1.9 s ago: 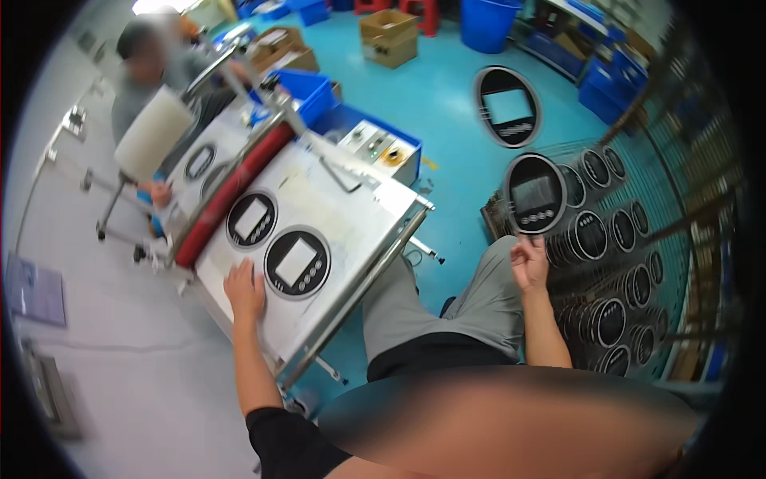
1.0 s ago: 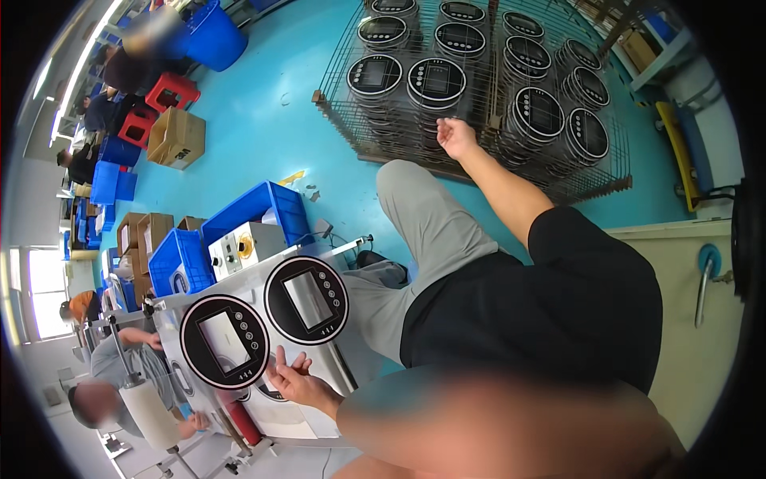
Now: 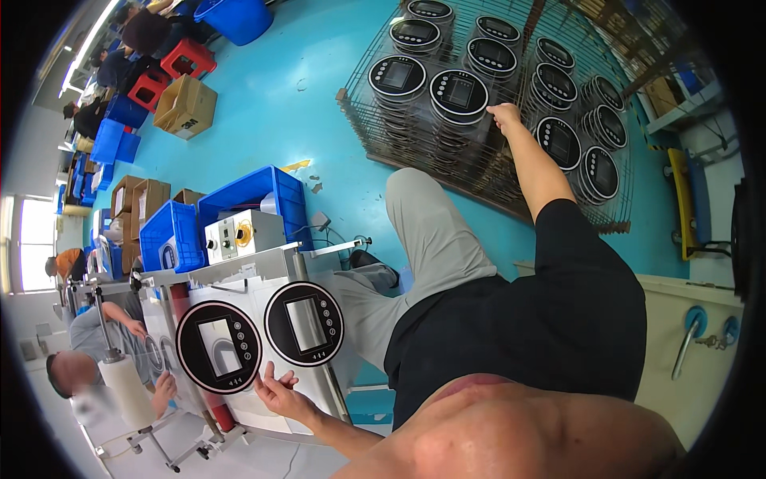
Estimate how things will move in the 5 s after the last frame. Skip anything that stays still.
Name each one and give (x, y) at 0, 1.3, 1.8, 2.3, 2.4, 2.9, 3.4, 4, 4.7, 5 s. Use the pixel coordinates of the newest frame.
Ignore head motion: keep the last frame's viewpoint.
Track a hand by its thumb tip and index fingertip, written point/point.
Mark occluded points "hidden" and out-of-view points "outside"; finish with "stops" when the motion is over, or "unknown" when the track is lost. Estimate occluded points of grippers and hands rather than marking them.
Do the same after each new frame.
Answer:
clear sheet with two round black panels: (262, 334) (298, 345) (284, 345) (271, 345) (267, 344) (260, 351) (240, 357) (201, 368) stops
clear sheet with two round black panels: (427, 85) (430, 85) (423, 97) (417, 90) (416, 90) (392, 119) (364, 254) (306, 303) (291, 321) (284, 333)
clear sheet with two round black panels: (582, 158) (582, 158) (582, 158) (582, 158) (582, 158) (582, 158) (582, 158) (582, 158) (545, 121) (534, 117)
left hand: (263, 378)/(255, 371) (312, 387)/(289, 386) (298, 386)/(278, 385) (285, 385)/(266, 385) (281, 385)/(263, 385) (274, 388)/(256, 386) (229, 360)/(213, 353) (260, 325)/(261, 311) (260, 351)/(261, 340) (263, 360)/(264, 349)
right hand: (487, 110)/(492, 107) (494, 114)/(493, 111) (491, 122)/(491, 121) (489, 122)/(486, 117) (489, 123)/(485, 119) (474, 144)/(470, 135) (434, 182)/(424, 176) (519, 159)/(516, 158) (493, 149)/(492, 150) (492, 149)/(488, 149)

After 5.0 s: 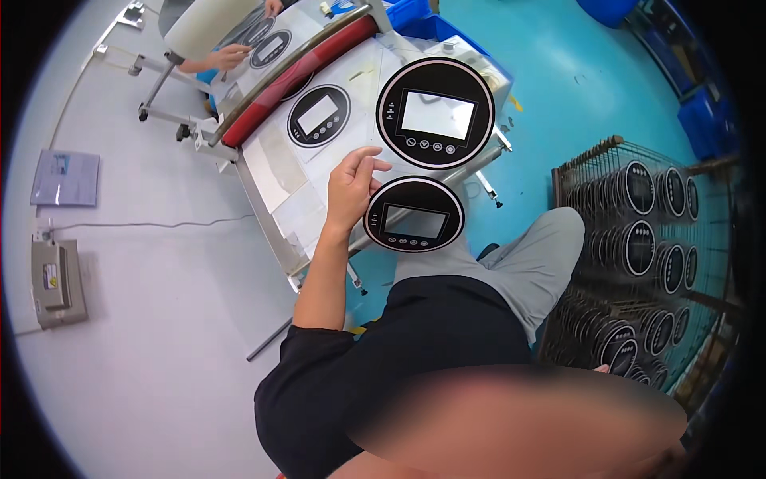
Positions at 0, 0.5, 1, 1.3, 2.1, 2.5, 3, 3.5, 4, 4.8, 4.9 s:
clear sheet with two round black panels: (424, 172) (414, 174) (362, 166) (366, 180) (345, 155) (340, 144) (331, 134) (279, 76) stops
clear sheet with two round black panels: (639, 331) (644, 313) (650, 291) (639, 230) (630, 229) (633, 233) (628, 236) (569, 212) (538, 193) (455, 173) (468, 166)
clear sheet with two round black panels: (674, 230) (674, 230) (674, 230) (674, 230) (674, 230) (674, 230) (674, 230) (674, 230) (674, 230) (700, 229) (659, 236)
left hand: (369, 157)/(380, 152) (363, 163)/(373, 156) (320, 181)/(327, 172) (347, 205)/(327, 183) (329, 188)/(318, 168) (322, 175)/(310, 157) (311, 165)/(302, 148) (453, 163)/(461, 162) (486, 162)/(486, 150) (402, 176)/(403, 169) (408, 164)/(407, 154)
right hand: (605, 297)/(605, 294) (615, 370)/(618, 363) (625, 309)/(619, 302) (615, 258)/(622, 248) (610, 259)/(617, 249) (607, 265)/(614, 253) (602, 267)/(609, 254) (567, 255)/(568, 235) (627, 262)/(627, 252) (690, 299)/(690, 297) (645, 292)/(641, 292)

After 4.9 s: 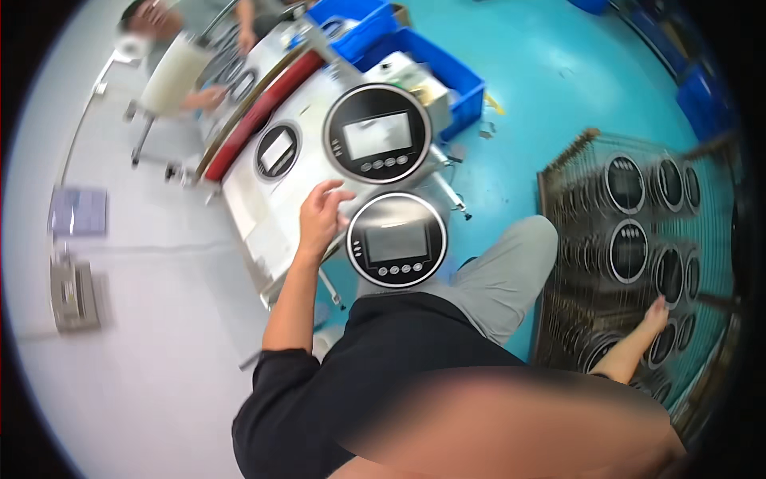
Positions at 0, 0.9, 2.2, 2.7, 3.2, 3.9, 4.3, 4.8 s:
clear sheet with two round black panels: (388, 188) (315, 212) (302, 187) (299, 174) (287, 171) (266, 145) stops
clear sheet with two round black panels: (671, 230) (614, 112) (549, 134) (552, 146) (561, 142) (449, 176) (417, 160) (380, 165)
clear sheet with two round black panels: (695, 231) (695, 231) (695, 231) (695, 231) (695, 231) (695, 231) (695, 231) (686, 182)
left hand: (337, 193)/(340, 184) (297, 229)/(298, 222) (294, 213)/(285, 198) (288, 201)/(280, 186) (282, 192)/(273, 179) (377, 166)/(392, 152) (329, 167)/(339, 154) (327, 186)/(337, 175)
right hand: (658, 296)/(654, 297) (607, 228)/(623, 204) (589, 235)/(605, 206) (589, 235)/(608, 208) (588, 242)/(608, 213) (551, 248)/(548, 224) (670, 195)/(668, 192) (683, 216)/(675, 216)

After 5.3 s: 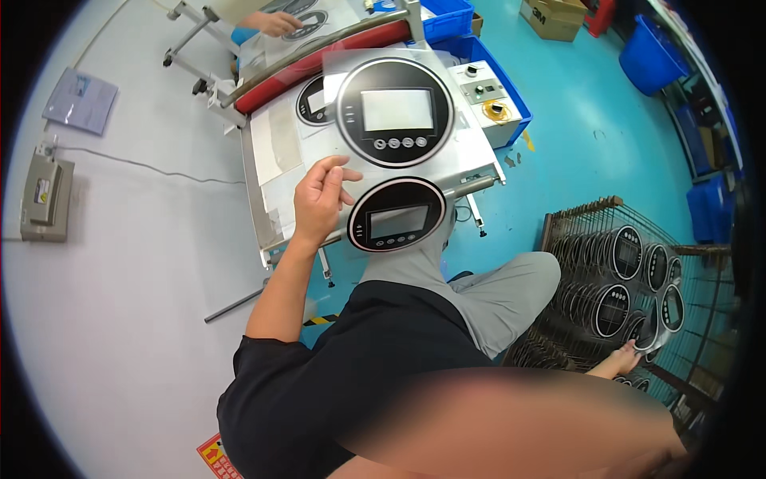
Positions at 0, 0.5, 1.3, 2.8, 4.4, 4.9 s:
clear sheet with two round black panels: (395, 172) (363, 180) (352, 160) (337, 117) (308, 67) (308, 67)
clear sheet with two round black panels: (659, 320) (649, 239) (641, 214) (621, 201) (452, 170) (403, 179)
left hand: (337, 168)/(347, 160) (319, 189)/(322, 183) (321, 180)/(314, 161) (306, 136)/(302, 120) (388, 156)/(386, 141) (337, 173)/(342, 160)
right hand: (636, 346)/(638, 347) (609, 304)/(618, 296) (606, 295)/(620, 285) (584, 293)/(601, 281) (581, 420)/(589, 417) (602, 411)/(593, 412)

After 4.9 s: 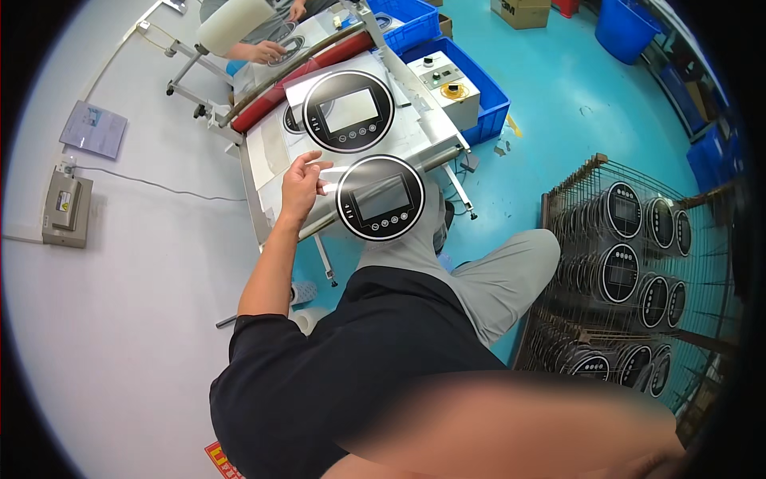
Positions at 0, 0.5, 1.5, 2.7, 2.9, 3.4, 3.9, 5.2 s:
clear sheet with two round black panels: (364, 154) (345, 165) (331, 155) (327, 125) (312, 129) (294, 93) stops
clear sheet with two round black panels: hidden (663, 326) (664, 206) (665, 228) (629, 191) (489, 162) (453, 148) (367, 153)
clear sheet with two round black panels: hidden hidden hidden hidden hidden (628, 403) (628, 403) (649, 246)
left hand: (316, 165)/(321, 154) (304, 180)/(308, 171) (307, 185)/(304, 169) (299, 156)/(296, 141) (296, 154)/(291, 140) (435, 163)/(442, 146) (413, 148)/(419, 136) (329, 170)/(333, 158)
right hand: (631, 391)/(622, 394) (613, 360)/(614, 353) (631, 289)/(636, 281) (623, 304)/(630, 299) (588, 283)/(599, 276) (524, 272)/(529, 258) (599, 417)/(599, 421) (583, 297)/(593, 289)

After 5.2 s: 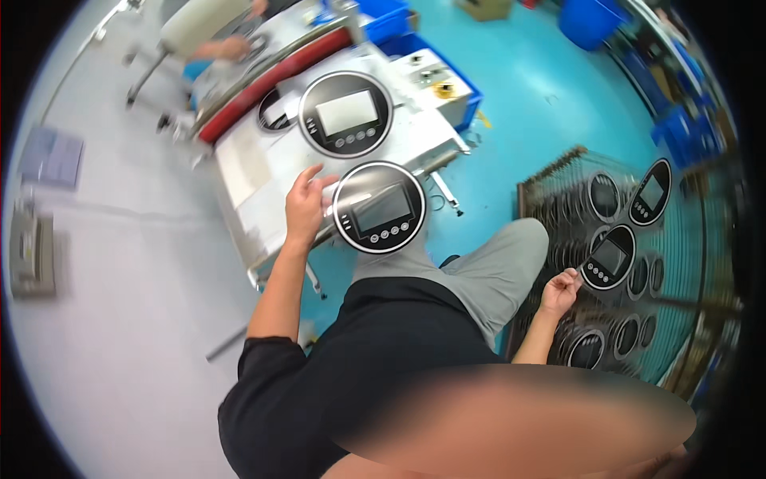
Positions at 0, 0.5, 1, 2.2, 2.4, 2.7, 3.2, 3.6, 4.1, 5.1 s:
clear sheet with two round black panels: (361, 160) (317, 177) (311, 173) (298, 139) (287, 139) (312, 149) hidden hidden hidden hidden
clear sheet with two round black panels: (631, 224) (609, 147) (600, 150) (589, 160) (535, 132) (416, 130) (385, 123) (354, 121) (345, 155) (290, 145)
clear sheet with two round black panels: (610, 226) (610, 226) (610, 226) (610, 226) (610, 226) (610, 226) (610, 226) (610, 226) (597, 215) (254, 226)
left hand: (318, 181)/(319, 167) (287, 204)/(276, 191) (296, 210)/(289, 188) (274, 173)/(267, 155) (272, 163)/(264, 148) (366, 162)/(372, 141) (343, 148)/(348, 132) (319, 146)/(322, 130) (314, 171)/(311, 159) (236, 234)/(240, 231)
right hand: (574, 276)/(581, 268) (575, 229)/(570, 227) (564, 238)/(575, 221) (550, 245)/(555, 248) (514, 238)/(518, 238) (459, 242)/(456, 231) (577, 281)/(575, 280) (652, 301)/(658, 294) (592, 273)/(590, 274) (595, 259)/(603, 263)

